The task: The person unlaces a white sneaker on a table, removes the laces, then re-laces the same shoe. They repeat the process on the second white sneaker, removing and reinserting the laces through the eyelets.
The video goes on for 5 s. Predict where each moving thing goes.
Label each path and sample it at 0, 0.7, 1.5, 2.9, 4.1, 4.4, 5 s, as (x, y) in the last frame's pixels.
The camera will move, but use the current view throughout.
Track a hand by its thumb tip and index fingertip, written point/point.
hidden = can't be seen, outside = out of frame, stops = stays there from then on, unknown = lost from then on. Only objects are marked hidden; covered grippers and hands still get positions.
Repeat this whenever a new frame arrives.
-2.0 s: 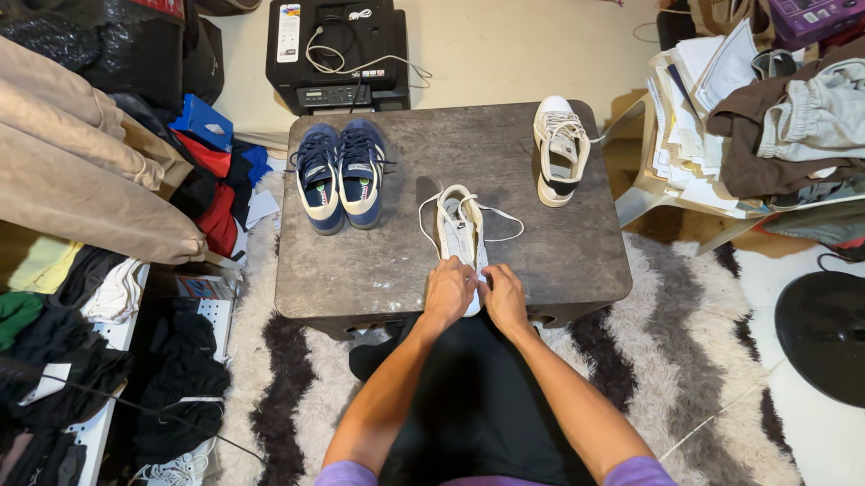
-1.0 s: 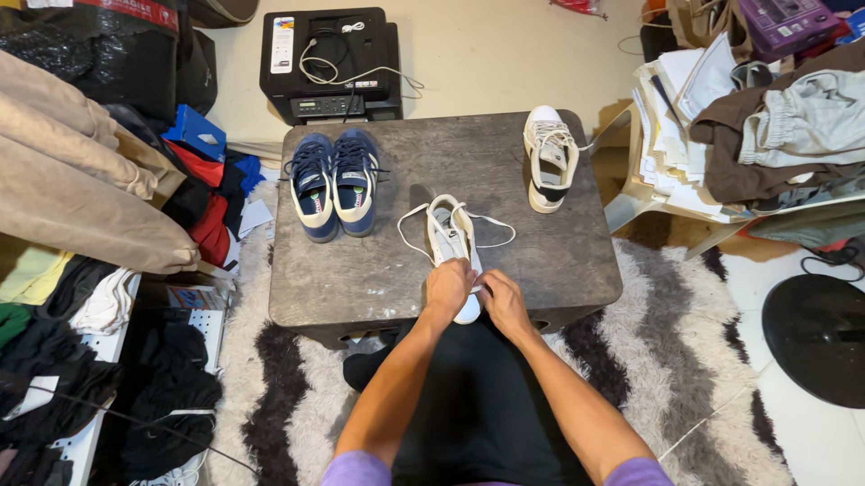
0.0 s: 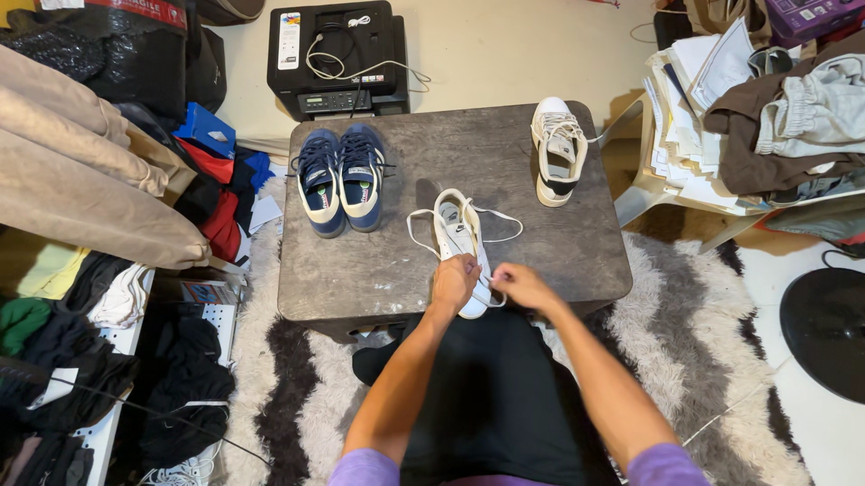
white shoelace: (491, 286) (482, 275) (485, 274) (506, 284) (482, 274) (482, 275) (505, 265)
right hand: (496, 284)/(498, 283) (490, 277)/(491, 275) (488, 279)/(488, 271) (510, 284)/(509, 283) (485, 275)/(488, 273) (485, 276)/(492, 273) (509, 263)/(508, 257)

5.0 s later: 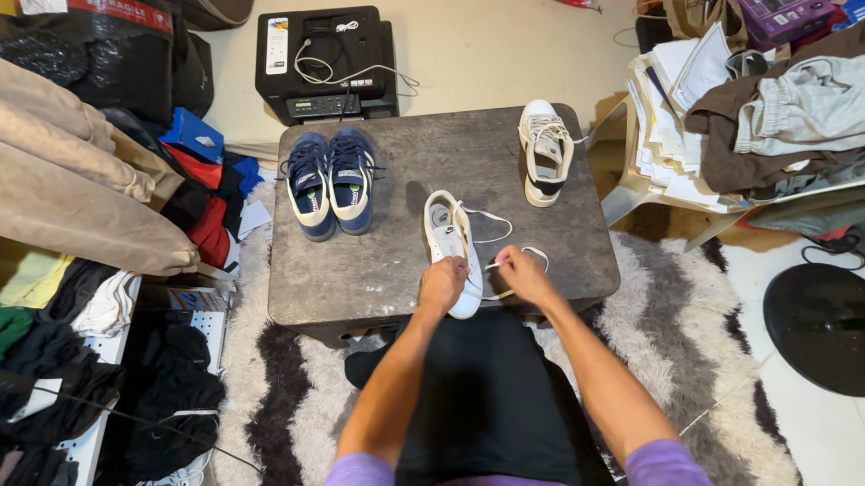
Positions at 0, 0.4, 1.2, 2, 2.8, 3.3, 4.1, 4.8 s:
white shoelace: (499, 266) (498, 291) (444, 293) (393, 269) (439, 286) (393, 280) (405, 284) (376, 282)
left hand: (466, 267)/(465, 264) (452, 271)/(439, 277) (439, 288)/(438, 285) (340, 254)/(353, 259) (434, 289)/(435, 285) (361, 267)/(357, 260) (387, 275)/(386, 269) (436, 289)/(437, 285)
right hand: (502, 264)/(501, 259) (503, 272)/(501, 261) (449, 289)/(455, 288) stops

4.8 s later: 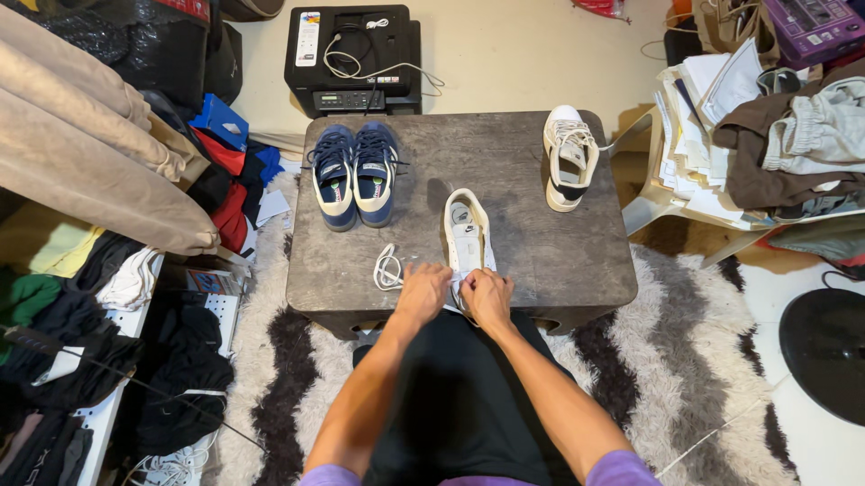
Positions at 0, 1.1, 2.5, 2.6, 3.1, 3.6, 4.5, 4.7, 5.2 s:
white sneaker: (468, 251) (468, 254) (490, 291) stops
white shoelace: (391, 271) (392, 276) (413, 289) (414, 289) (412, 284) (410, 283) (515, 234) (503, 246) (500, 249)
left hand: (449, 283)/(451, 279) (449, 282)/(450, 276) (480, 271)/(480, 270) (484, 273)/(485, 273) (487, 282)/(488, 282) (487, 281)/(486, 281) (436, 241)/(441, 260) (445, 229)/(451, 247) (507, 216)/(514, 233)
right hand: (463, 282)/(469, 285) (469, 278)/(467, 274) (497, 282)/(491, 273) (496, 281)/(495, 272) (497, 281)/(496, 261) (496, 277)/(494, 260) (622, 220)/(618, 216) (593, 248)/(588, 243) (509, 249)/(508, 210)

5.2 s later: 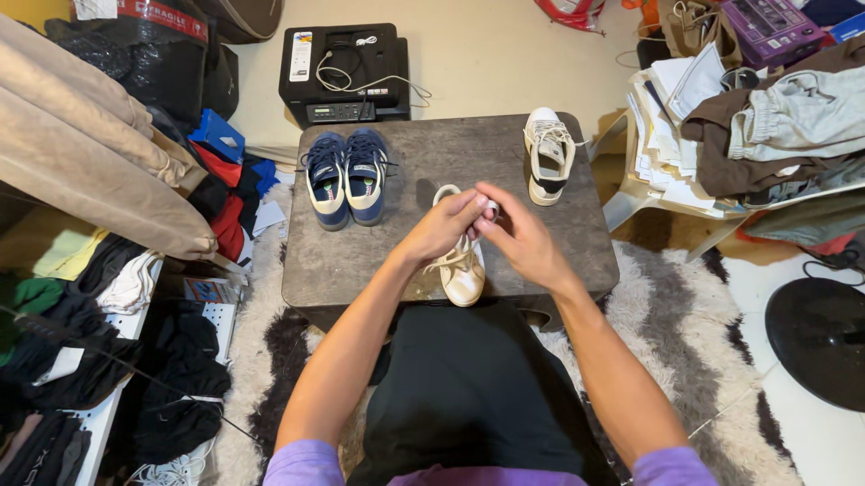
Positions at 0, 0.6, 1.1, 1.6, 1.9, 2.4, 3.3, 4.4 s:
white sneaker: (459, 251) (459, 251) (459, 251) (459, 251) (459, 251) (459, 251) (463, 228) (450, 218)
white shoelace: (476, 228) (485, 205) (496, 197) (455, 222) (484, 241) (490, 256) (519, 241) (518, 255)
left hand: (481, 197)/(489, 215) (478, 181)/(486, 200) (500, 178)/(506, 198) (403, 192)/(416, 203) (479, 256)/(469, 211) (486, 240)/(497, 222) (483, 245)/(480, 232) (439, 247)/(435, 230)
right hand: (483, 227)/(482, 192) (484, 215)/(479, 182) (457, 238)/(454, 223) (490, 239)/(488, 248) (492, 244)/(502, 242) (494, 243)/(484, 244) (525, 259)/(516, 259) (460, 259)/(479, 238)

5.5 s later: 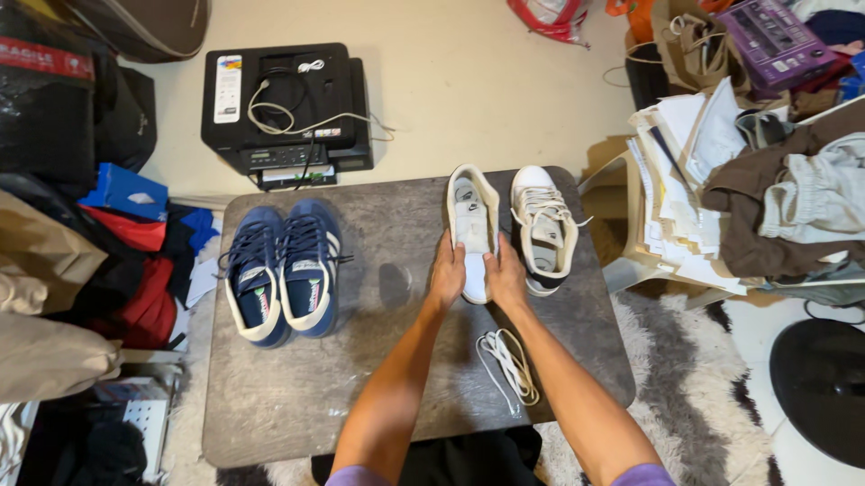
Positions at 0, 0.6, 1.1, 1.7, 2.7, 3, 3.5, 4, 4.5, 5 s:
white sneaker: (545, 229) (548, 234) (535, 266) (422, 482) (425, 399) (429, 402) (420, 424) (425, 410) (430, 426) (428, 406)
white shoelace: (543, 205) (543, 205) (533, 237) (441, 438) (431, 388) (434, 391) (415, 415) (431, 402) (448, 400) (423, 402)
left hand: (458, 243)/(448, 227) (461, 281)/(444, 258) (484, 346)/(472, 320) (404, 419)/(410, 409) (407, 397)/(387, 372) (409, 397)/(396, 378) (406, 389)/(395, 387) (400, 387)/(392, 389) (435, 397)/(432, 386) (382, 362)/(380, 360)
right hand: (488, 254)/(502, 233) (536, 296)/(546, 271) (520, 356)/(525, 348) (456, 475)/(456, 442) (456, 363)/(462, 364) (456, 363)/(463, 364) (413, 401)/(409, 387) (457, 367)/(458, 366) (467, 389)/(471, 381) (457, 387)/(464, 389)

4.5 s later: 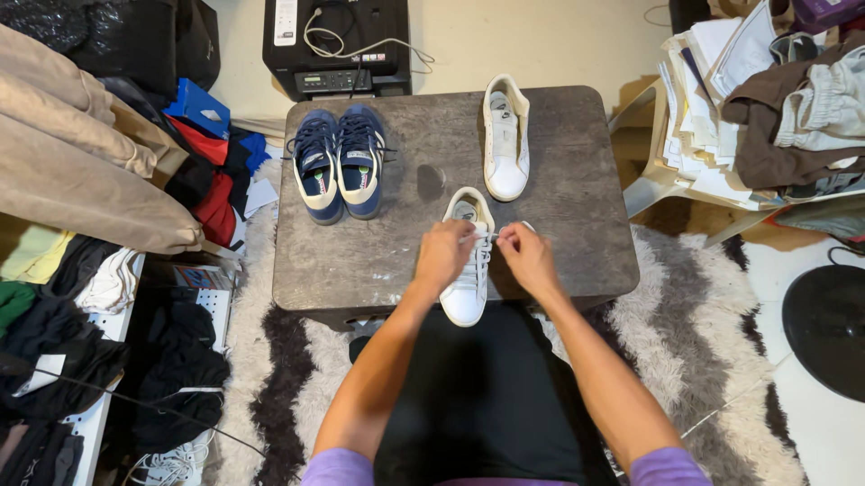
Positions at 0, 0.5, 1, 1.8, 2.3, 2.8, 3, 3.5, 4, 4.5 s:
white shoelace: (482, 250) (460, 259) (455, 258) (455, 260) (456, 260) (456, 261) (453, 257) (443, 251) (465, 264) (478, 257)
left hand: (474, 237)/(473, 229) (430, 220)/(428, 220) (444, 228)/(440, 226) (446, 243)/(437, 249) (445, 243)/(442, 246) (440, 247)/(427, 247) (446, 248)/(439, 234) (402, 240)/(394, 241) (444, 244)/(456, 238) (473, 251)/(462, 253)
right hand: (499, 240)/(503, 236) (490, 242)/(495, 248) (466, 248)/(462, 241) (469, 243)/(451, 236) (472, 243)/(452, 236) (469, 244)/(452, 235) (470, 245)/(453, 236) (470, 245)/(454, 235) (495, 245)/(495, 228) (489, 247)/(491, 242)

